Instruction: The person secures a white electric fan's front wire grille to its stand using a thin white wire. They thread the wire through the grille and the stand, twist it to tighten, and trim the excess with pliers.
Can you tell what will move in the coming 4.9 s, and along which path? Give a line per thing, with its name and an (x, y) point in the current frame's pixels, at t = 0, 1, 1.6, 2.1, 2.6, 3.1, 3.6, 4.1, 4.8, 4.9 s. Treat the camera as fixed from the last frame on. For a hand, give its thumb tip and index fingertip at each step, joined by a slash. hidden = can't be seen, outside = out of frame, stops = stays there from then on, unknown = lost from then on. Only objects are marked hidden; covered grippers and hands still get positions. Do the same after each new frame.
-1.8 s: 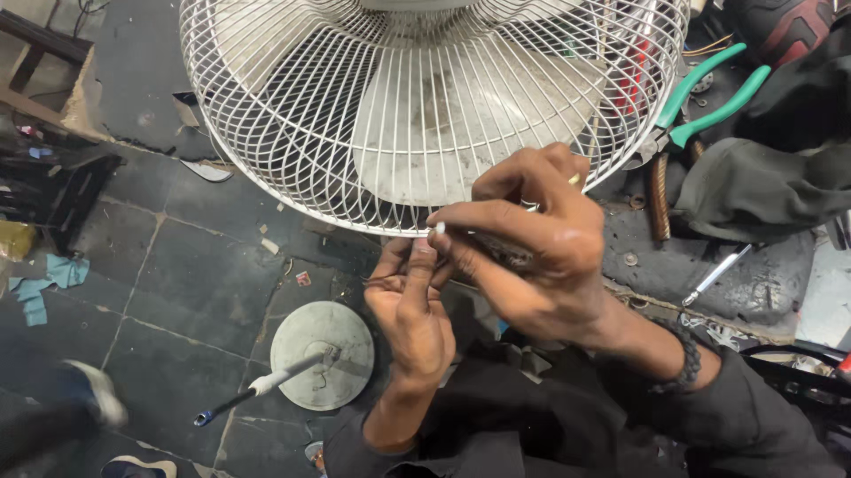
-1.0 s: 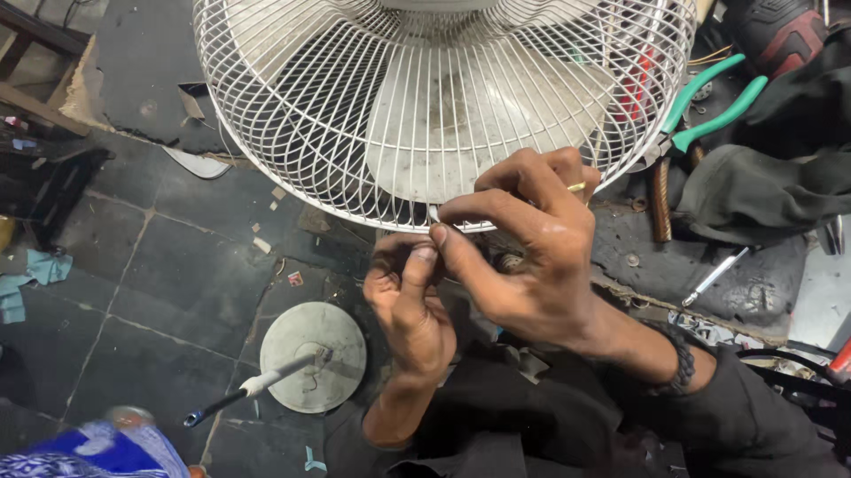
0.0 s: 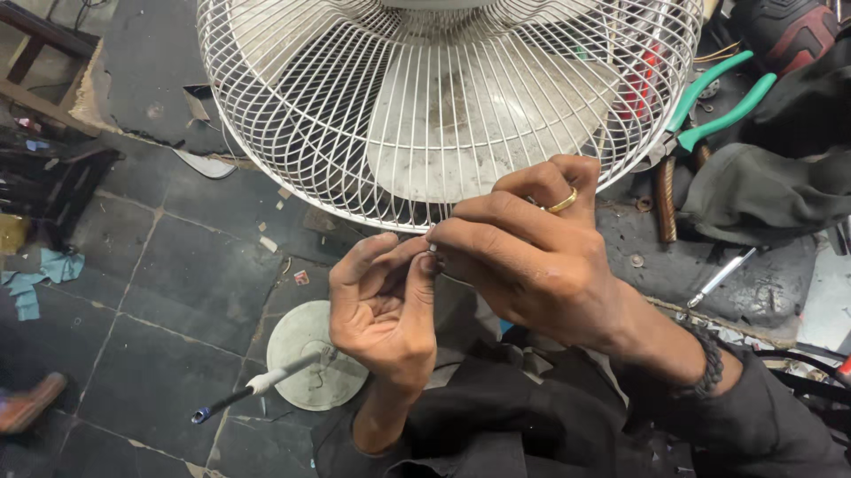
thin white zip tie: (432, 246) (430, 244) (431, 246) (429, 246) (429, 248) (438, 247) (442, 271) (446, 227) stops
left hand: (423, 262)/(385, 236) (423, 260)/(387, 231) (422, 260)/(386, 232) (421, 261)/(387, 230) (421, 261)/(388, 231) (434, 279)/(401, 248) (465, 266)/(448, 253) (407, 237)/(393, 228) (384, 235)/(307, 189) (385, 231)/(312, 187)
right hand: (435, 262)/(443, 236) (445, 253)/(438, 232) (437, 257)/(441, 234) (441, 258)/(440, 232) (442, 258)/(438, 232) (449, 282)/(449, 253) (476, 314)/(459, 289) (458, 277)/(436, 268) (477, 198)/(403, 280) (453, 221)/(409, 274)

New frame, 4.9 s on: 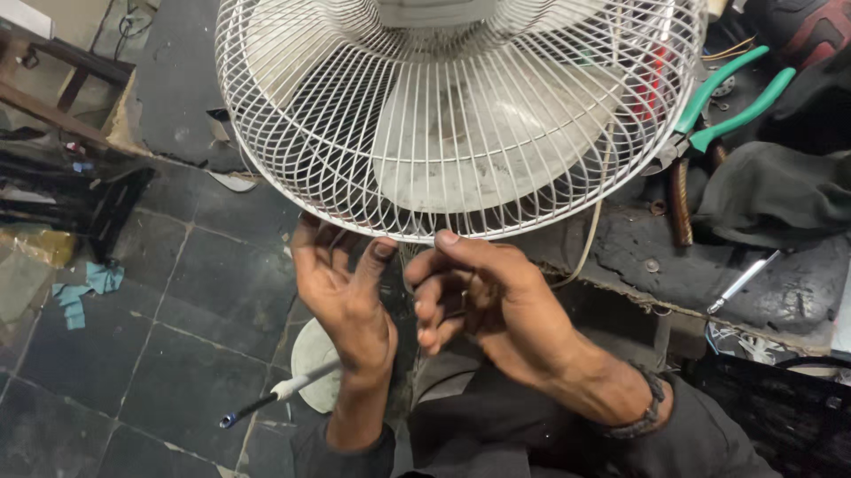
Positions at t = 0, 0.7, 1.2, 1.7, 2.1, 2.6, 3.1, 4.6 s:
thin white zip tie: (445, 232) (441, 229) (479, 250) (482, 257) (487, 249) (483, 262) (493, 276) (494, 289)
left hand: (393, 240)/(324, 200) (384, 237)/(324, 195) (416, 241)/(347, 224) (410, 242)/(343, 233) (416, 245)/(346, 232) (414, 240)/(349, 233) (412, 241)/(351, 229) (473, 249)/(492, 156)
right hand: (458, 230)/(416, 282) (471, 201)/(393, 271) (493, 264)/(456, 254) (498, 275)/(470, 283) (493, 259)/(474, 260) (494, 287)/(472, 295) (492, 262)/(470, 251) (483, 267)/(462, 270)

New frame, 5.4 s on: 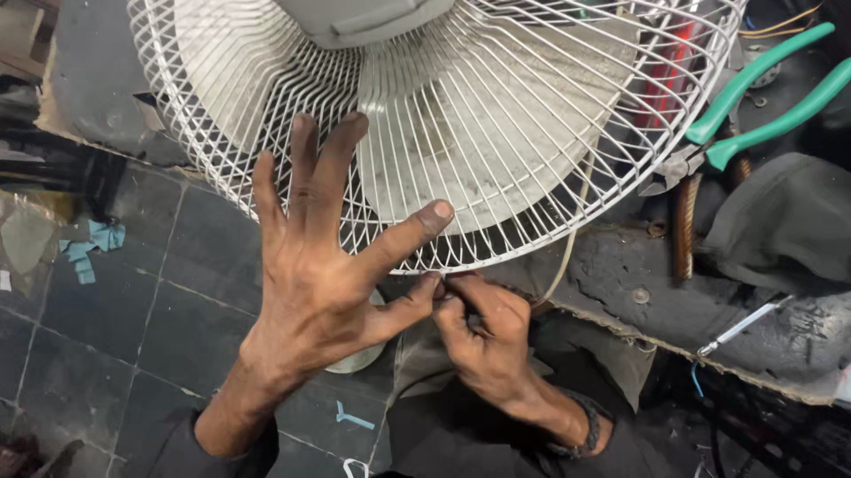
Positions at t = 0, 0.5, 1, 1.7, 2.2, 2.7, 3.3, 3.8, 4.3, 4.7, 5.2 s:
thin white zip tie: (443, 283) (435, 285) (431, 286) (436, 287) (435, 290) (430, 288) (429, 303) (429, 303) (448, 295) (459, 299) (445, 286)
green-handled cutting pliers: (742, 117) (742, 117) (742, 117) (742, 117) (742, 117) (742, 117) (742, 117) (751, 100) (760, 112) outside (528, 257)
left hand: (438, 279)/(445, 207) (429, 276)/(440, 212) (419, 275)/(442, 224) (431, 285)/(441, 220) (434, 279)/(443, 233) (424, 273)/(434, 235) (417, 260)/(410, 182) (400, 292)/(381, 271) (438, 250)/(454, 242) (451, 252)/(457, 249) (451, 260)/(454, 256)
right hand: (447, 297)/(443, 285) (439, 310)/(431, 299) (431, 317)/(427, 306) (440, 304)/(443, 289) (439, 303)/(429, 287) (432, 306)/(428, 289) (513, 317)/(508, 287) (777, 178)/(730, 80) (747, 165)/(744, 78) (785, 186)/(803, 149) (566, 295)/(515, 211)

